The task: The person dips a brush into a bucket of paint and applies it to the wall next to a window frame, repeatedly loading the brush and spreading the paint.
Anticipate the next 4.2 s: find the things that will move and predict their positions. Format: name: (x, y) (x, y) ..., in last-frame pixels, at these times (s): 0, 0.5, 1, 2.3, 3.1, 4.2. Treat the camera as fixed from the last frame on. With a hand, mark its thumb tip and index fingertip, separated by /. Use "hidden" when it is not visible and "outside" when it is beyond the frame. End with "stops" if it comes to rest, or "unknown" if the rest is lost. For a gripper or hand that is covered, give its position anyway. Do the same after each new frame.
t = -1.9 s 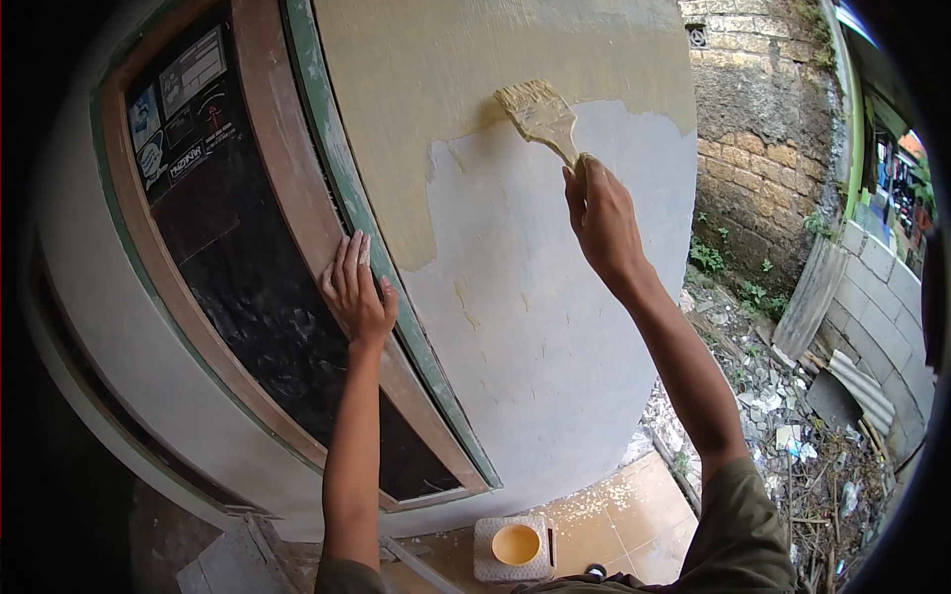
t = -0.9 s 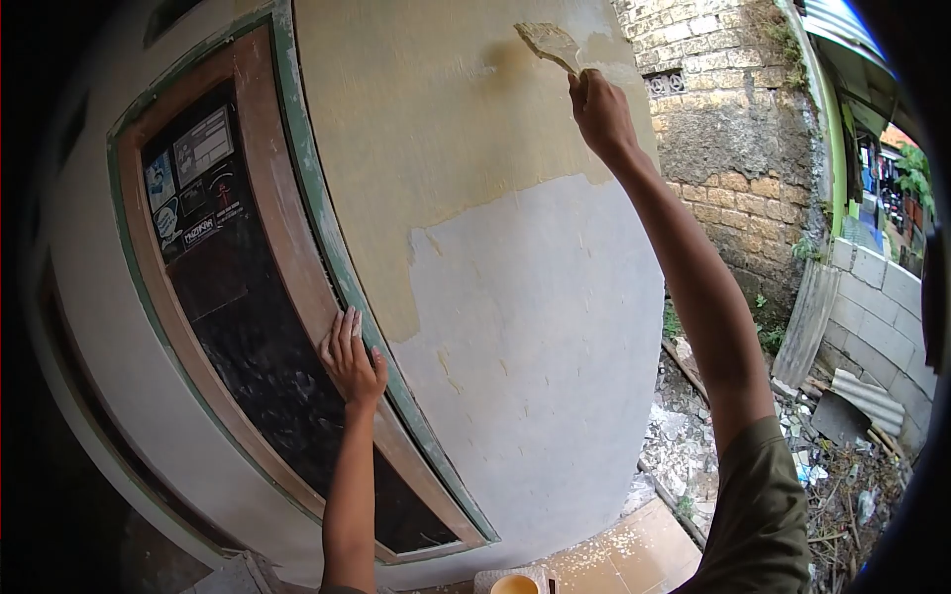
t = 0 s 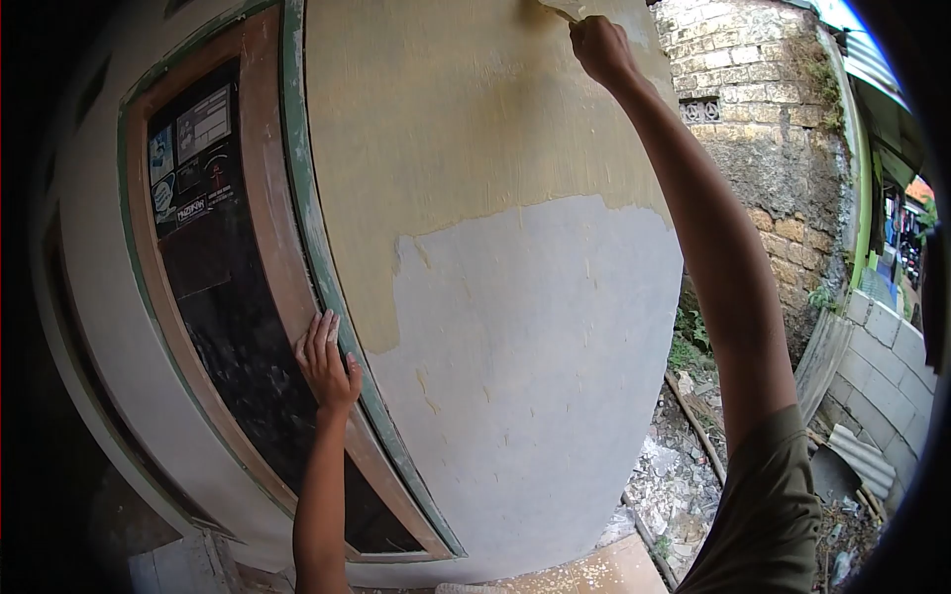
wide paint brush: (557, 10) (574, 36) (589, 82) outside (601, 86) (545, 79)
right hand: (570, 25)/(580, 37) (584, 59)/(599, 71) (611, 100)/(623, 122) (599, 3)/(611, 14) (617, 115)/(629, 130) (562, 113)/(577, 129)

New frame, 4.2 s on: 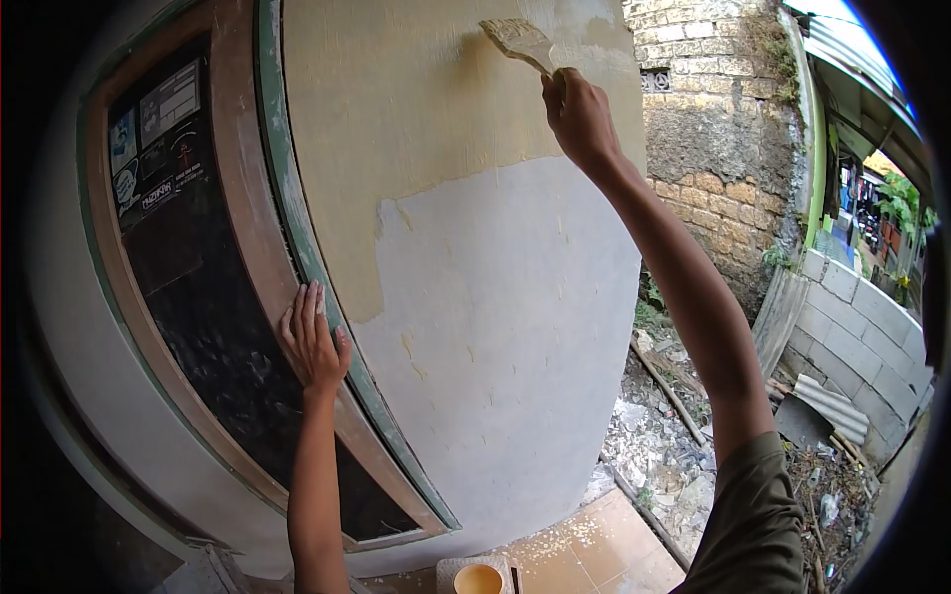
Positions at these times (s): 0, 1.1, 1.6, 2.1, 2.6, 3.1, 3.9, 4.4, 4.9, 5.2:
wide paint brush: (528, 49) (542, 55) (560, 139) (517, 461) (515, 568) (491, 581) (477, 582) stops
right hand: (543, 80)/(556, 94) (551, 80)/(565, 96) (575, 178)/(587, 190) (538, 493)/(547, 491) (528, 582)/(539, 583) outside (488, 587)/(489, 586) stops

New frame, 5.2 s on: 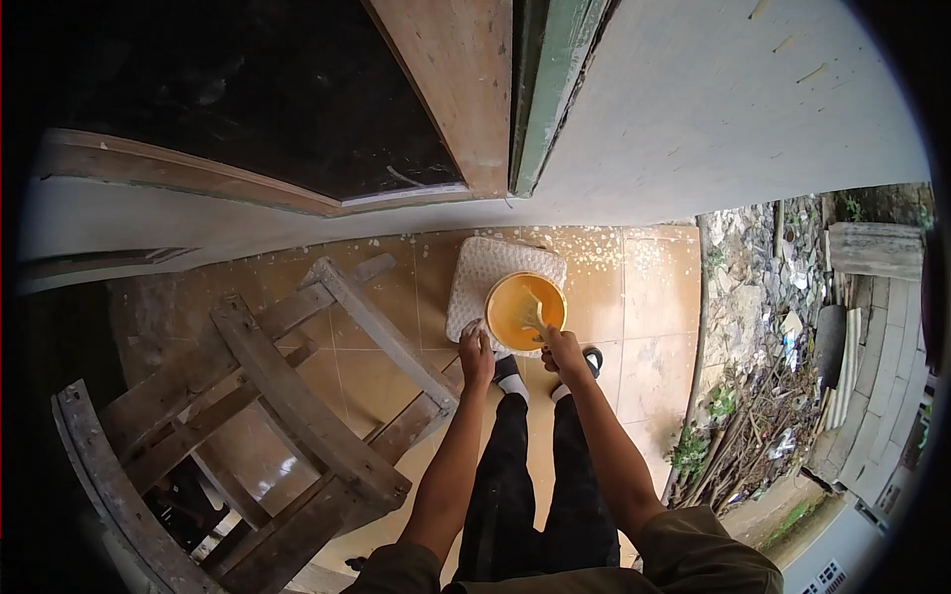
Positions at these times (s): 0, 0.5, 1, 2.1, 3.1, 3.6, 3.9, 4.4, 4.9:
wide paint brush: (535, 319) (538, 320) (538, 331) (830, 335) hidden hidden hidden hidden hidden
left hand: (481, 330)/(481, 321) (480, 330)/(480, 320) (480, 330)/(478, 323) (536, 211)/(538, 194) unknown
right hand: (549, 323)/(540, 339) (554, 324)/(545, 341) (550, 330)/(542, 349) (824, 397)/(793, 387) unknown

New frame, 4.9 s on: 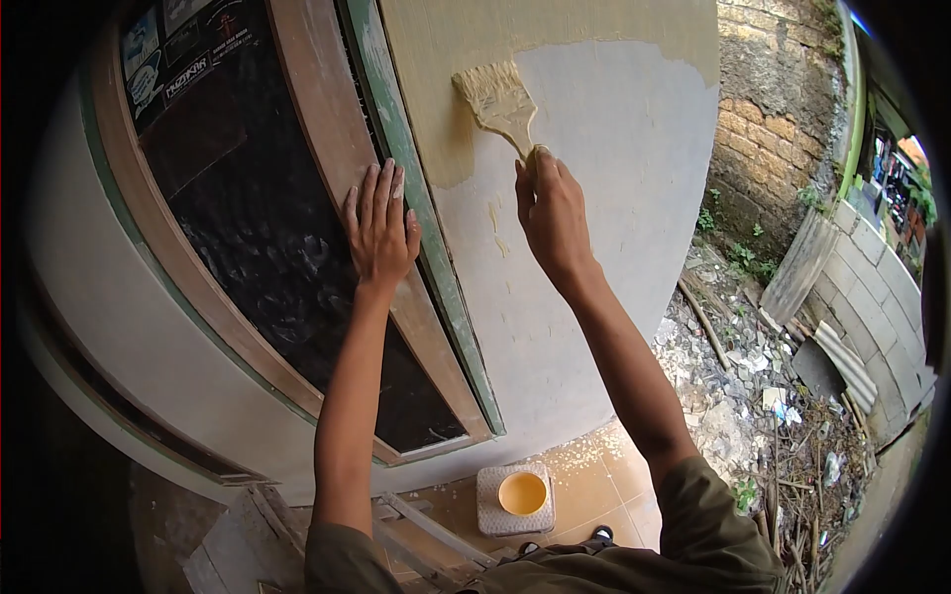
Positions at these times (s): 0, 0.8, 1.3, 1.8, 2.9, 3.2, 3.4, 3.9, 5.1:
wide paint brush: (508, 113) (497, 95) (515, 179) (512, 83) (515, 211) (510, 156) (514, 209) (525, 144) (498, 98)
right hand: (522, 167)/(533, 165) (513, 151)/(523, 143) (529, 239)/(542, 223) (529, 136)/(539, 129) (529, 256)/(541, 250) (525, 210)/(538, 211) (531, 247)/(542, 249) (544, 190)/(557, 199) (515, 147)/(532, 154)

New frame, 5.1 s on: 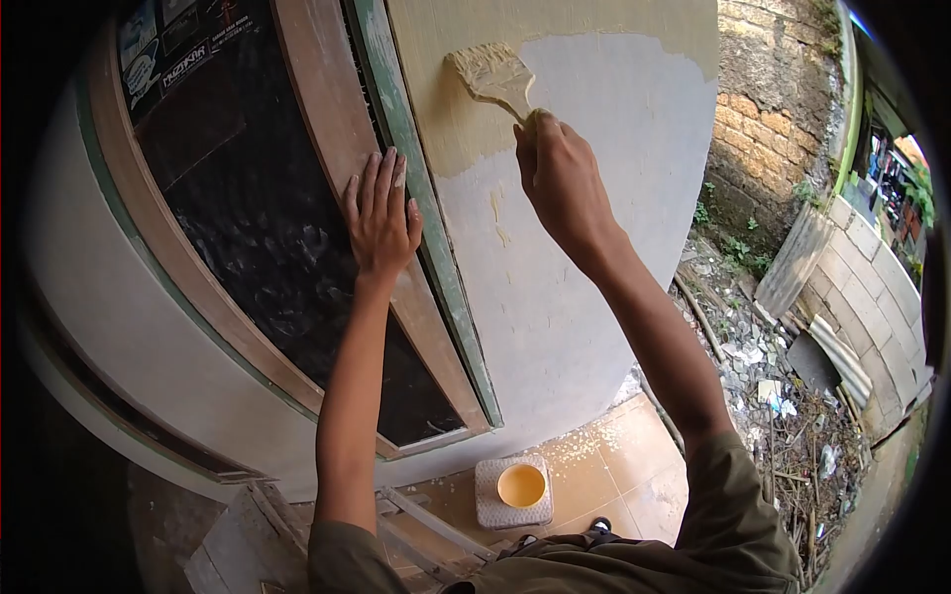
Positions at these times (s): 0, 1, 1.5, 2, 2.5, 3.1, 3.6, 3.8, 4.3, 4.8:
wide paint brush: (504, 86) (543, 247) (532, 467) (521, 486) (526, 486) (527, 486) (521, 486) (516, 481) (529, 486) (549, 408)
left hand: (410, 197)/(400, 157) (408, 208)/(402, 171) (487, 472)/(479, 464) (509, 513)/(499, 507) (514, 515)/(505, 509) (513, 513)/(506, 507) (509, 514)/(494, 505) (504, 511)/(492, 500) (504, 510)/(489, 499) (461, 433)/(451, 417)
right hand: (521, 135)/(537, 142) (562, 299)/(570, 288) (541, 478)/(548, 478) (527, 493)/(530, 492) (531, 489)/(535, 496) (536, 494)/(540, 502) (531, 487)/(526, 497) (528, 482)/(522, 490) (542, 490)/(539, 501) (567, 432)/(570, 430)

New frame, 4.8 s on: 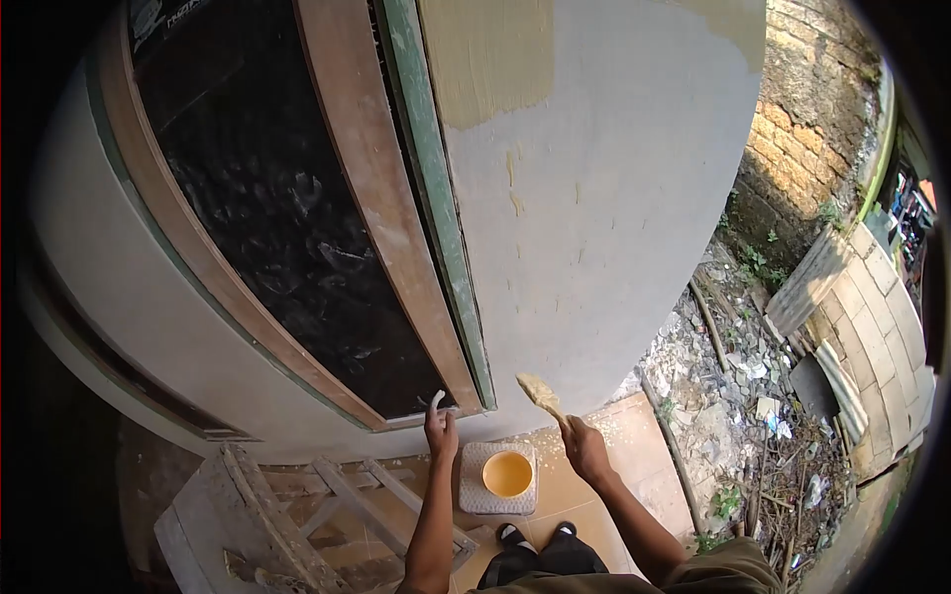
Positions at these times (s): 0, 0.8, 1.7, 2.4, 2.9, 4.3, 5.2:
wide paint brush: (547, 399) (506, 7) (525, 13) (513, 50) (493, 31) (545, 58) (498, 144)
left hand: (451, 414)/(441, 396) (407, 113)/(395, 70) stops
right hand: (563, 428)/(566, 426) (518, 70)/(542, 72) (537, 75)/(555, 75) (524, 117)/(542, 113) (511, 104)/(531, 91) (559, 134)/(579, 123) (511, 217)/(525, 197)

